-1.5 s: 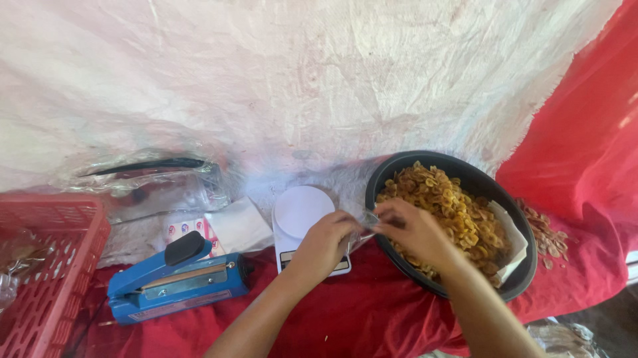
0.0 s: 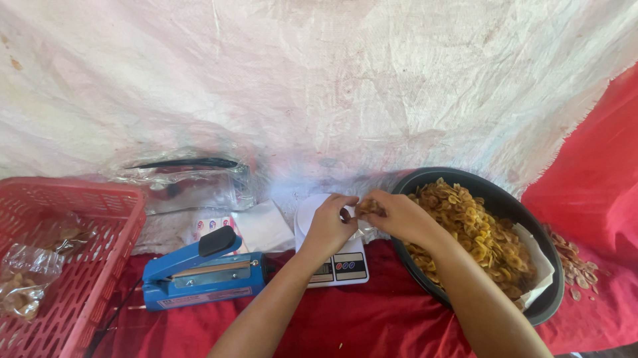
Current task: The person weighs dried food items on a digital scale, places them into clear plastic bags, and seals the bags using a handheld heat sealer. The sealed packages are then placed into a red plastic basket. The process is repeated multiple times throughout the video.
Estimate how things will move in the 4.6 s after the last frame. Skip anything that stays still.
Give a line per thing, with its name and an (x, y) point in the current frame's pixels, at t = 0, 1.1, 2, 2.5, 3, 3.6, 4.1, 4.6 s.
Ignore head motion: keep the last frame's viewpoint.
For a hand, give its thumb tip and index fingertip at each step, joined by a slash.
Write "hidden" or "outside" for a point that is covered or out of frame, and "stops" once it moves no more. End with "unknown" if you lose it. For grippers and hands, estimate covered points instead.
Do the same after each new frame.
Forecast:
small clear plastic bag: (363, 225) (342, 206) (360, 220) (352, 210) (333, 200) (348, 210) (332, 208) (333, 211)
handful of banana chips: hidden hidden (400, 194) (356, 210) hidden hidden hidden hidden
pinch of banana chips: hidden hidden hidden hidden hidden (376, 202) (334, 208) hidden
left hand: (354, 221)/(357, 199) (344, 215)/(349, 192) (357, 216)/(361, 197) (346, 213)/(348, 193) (331, 200)/(336, 182) (344, 212)/(346, 191) (323, 207)/(337, 189) (314, 198)/(331, 188)
right hand: (364, 217)/(363, 205) (449, 261)/(457, 231) (402, 197)/(395, 183) (369, 198)/(358, 182) (438, 251)/(432, 239) (385, 205)/(381, 197) (343, 203)/(339, 191) (359, 216)/(353, 217)

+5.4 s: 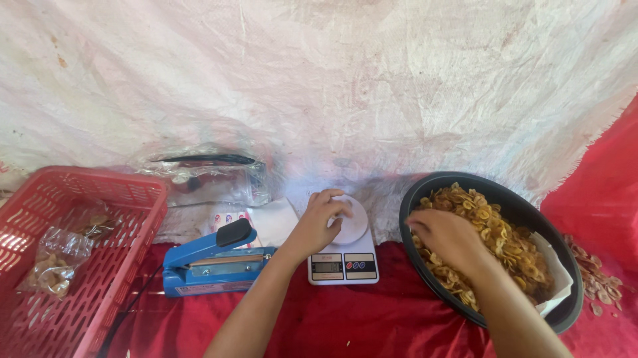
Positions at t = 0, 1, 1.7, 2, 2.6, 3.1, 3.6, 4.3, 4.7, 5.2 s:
small clear plastic bag: (341, 216) (347, 206) (347, 217) (347, 211) (349, 201) (344, 204) (342, 219) (341, 209) stops
pinch of banana chips: hidden (434, 214) (358, 186) hidden hidden hidden hidden hidden hidden hidden
left hand: (337, 224)/(348, 215) (340, 200)/(351, 193) (353, 201)/(355, 195) (355, 192)/(357, 191) (347, 191)/(357, 180) (339, 203)/(351, 195) (330, 225)/(346, 216) (345, 240)/(346, 228) (338, 216)/(348, 210) (338, 214)/(345, 202)
right hand: (412, 225)/(412, 223) (435, 218)/(430, 208) (362, 187)/(357, 178) (358, 188)/(354, 176) (363, 186)/(359, 174) (370, 209)/(351, 203) (398, 221)/(397, 218) (431, 259)/(423, 245) (428, 240)/(423, 231) (346, 209)/(349, 203)

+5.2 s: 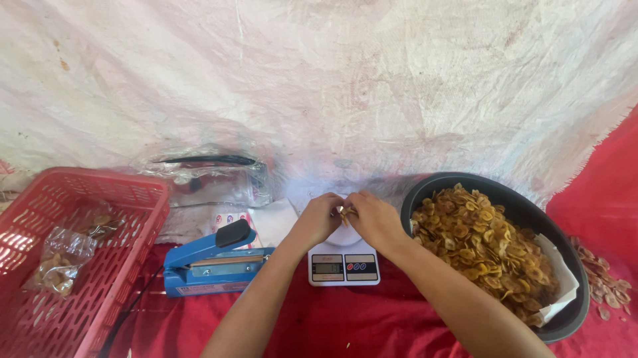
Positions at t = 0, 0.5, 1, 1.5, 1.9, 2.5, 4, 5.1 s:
left hand: (339, 217)/(347, 206) (341, 214)/(346, 199) (334, 226)/(349, 216) (340, 222)/(348, 216) (329, 219)/(340, 215) (331, 224)/(338, 219) (321, 225)/(334, 222) (313, 224)/(323, 224)
right hand: (347, 213)/(350, 206) (345, 213)/(348, 202) (372, 212)/(370, 210) (432, 247)/(428, 240) (433, 240)/(432, 235) (423, 235)/(422, 233) (354, 226)/(355, 212) (426, 256)/(424, 254)

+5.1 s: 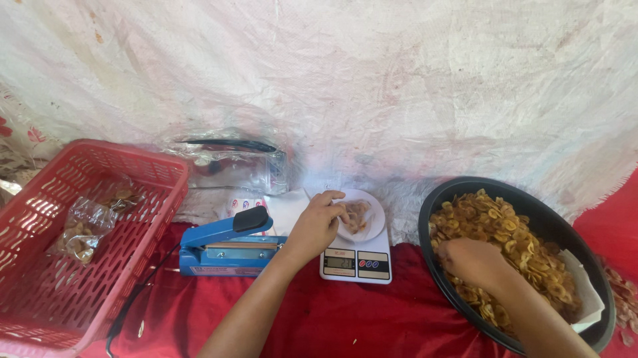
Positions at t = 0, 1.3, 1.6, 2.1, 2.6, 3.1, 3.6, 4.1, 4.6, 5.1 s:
small clear plastic bag: (355, 217) (357, 218) (358, 218) (357, 219) (362, 219) (357, 215) (375, 235) (375, 242) (368, 204) (368, 201)
single banana chip: hidden (455, 235) (378, 267) hidden hidden hidden hidden hidden hidden hidden
left hand: (334, 220)/(344, 221) (335, 216)/(345, 216) (338, 216)/(346, 217) (339, 220)/(351, 220) (345, 234)/(360, 231) (359, 245)/(360, 240) (346, 225)/(351, 213) (368, 227)/(357, 221) (363, 189)/(355, 180) (346, 192)/(349, 198)
right hand: (448, 263)/(446, 261) (453, 235)/(457, 234) (383, 266)/(387, 265) (409, 233)/(407, 227) (397, 246)/(387, 239) (388, 248)/(369, 228) (403, 225)/(407, 223) (401, 227)/(405, 221) (391, 191)/(384, 192) (400, 190)/(383, 186)

